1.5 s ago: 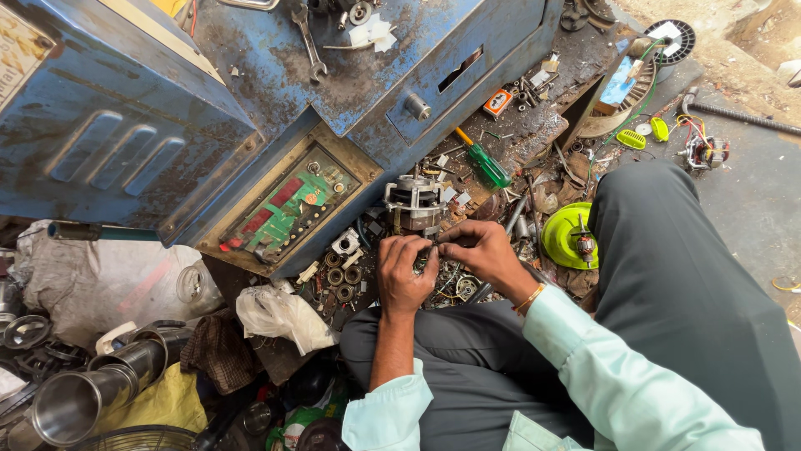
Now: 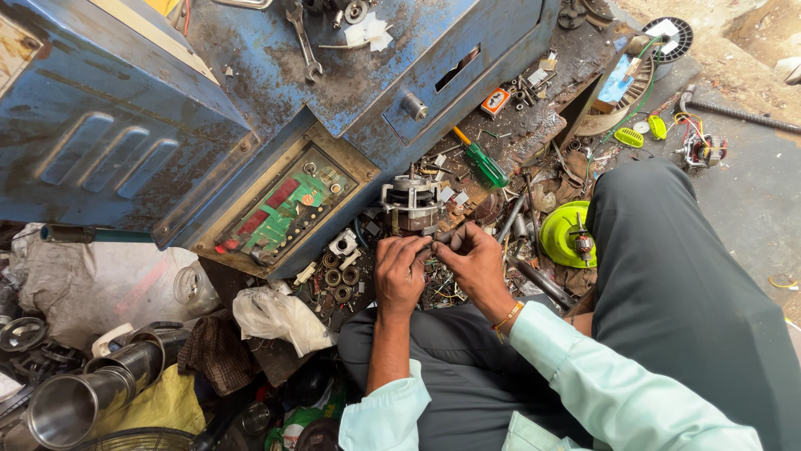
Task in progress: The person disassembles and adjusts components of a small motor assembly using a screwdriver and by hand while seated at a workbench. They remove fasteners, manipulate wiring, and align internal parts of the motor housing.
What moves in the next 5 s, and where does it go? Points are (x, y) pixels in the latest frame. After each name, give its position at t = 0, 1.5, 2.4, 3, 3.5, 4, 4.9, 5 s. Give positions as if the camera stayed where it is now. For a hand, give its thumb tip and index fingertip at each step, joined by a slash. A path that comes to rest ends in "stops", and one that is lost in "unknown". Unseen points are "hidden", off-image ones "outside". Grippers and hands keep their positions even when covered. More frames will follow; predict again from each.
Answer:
right hand: (437, 246)/(454, 249) (440, 250)/(438, 239) (437, 253)/(447, 229) (438, 249)/(452, 242) (438, 251)/(439, 241) (440, 252)/(436, 239) (445, 244)/(444, 231) (447, 242)/(445, 231)

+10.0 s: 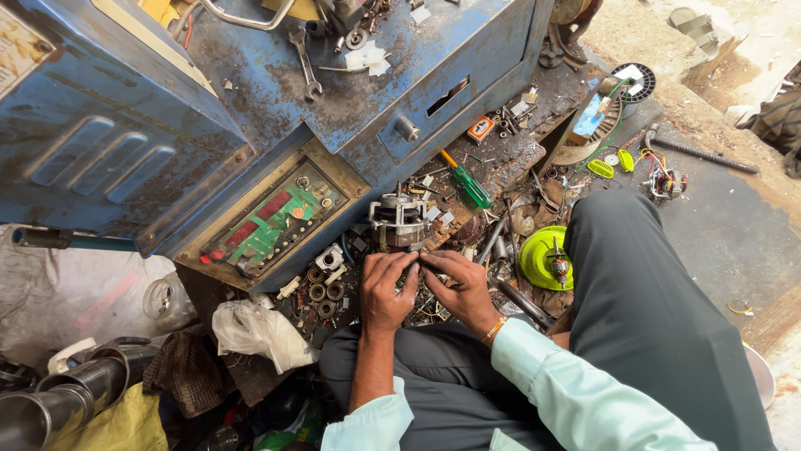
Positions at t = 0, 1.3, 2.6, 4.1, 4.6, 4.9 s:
left hand: (414, 267)/(413, 253) (412, 256)/(413, 241) (402, 265)/(393, 257) (422, 267)/(410, 256) stops
right hand: (426, 272)/(423, 254) (429, 256)/(422, 251) (411, 266)/(405, 257) (435, 259)/(430, 248) (431, 262)/(438, 248) (433, 261)/(442, 249)

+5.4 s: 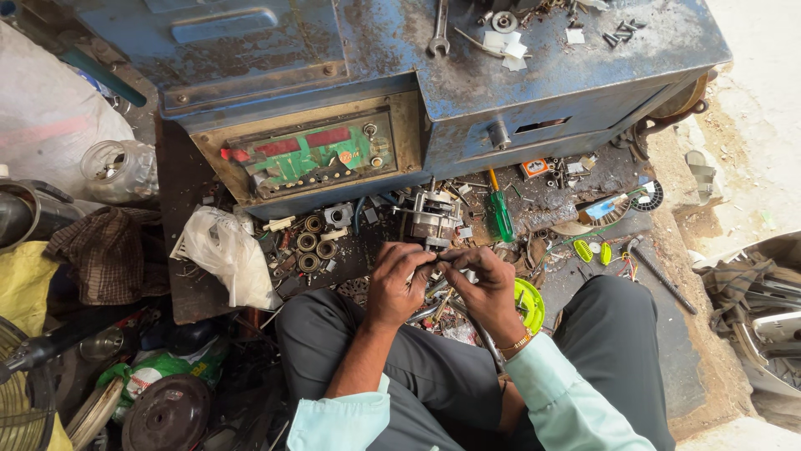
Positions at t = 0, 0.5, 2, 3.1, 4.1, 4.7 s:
right hand: (444, 270)/(457, 269) (447, 271)/(452, 262) (445, 275)/(449, 263) (443, 276)/(441, 259) (441, 279)/(444, 262) (448, 284)/(449, 264)

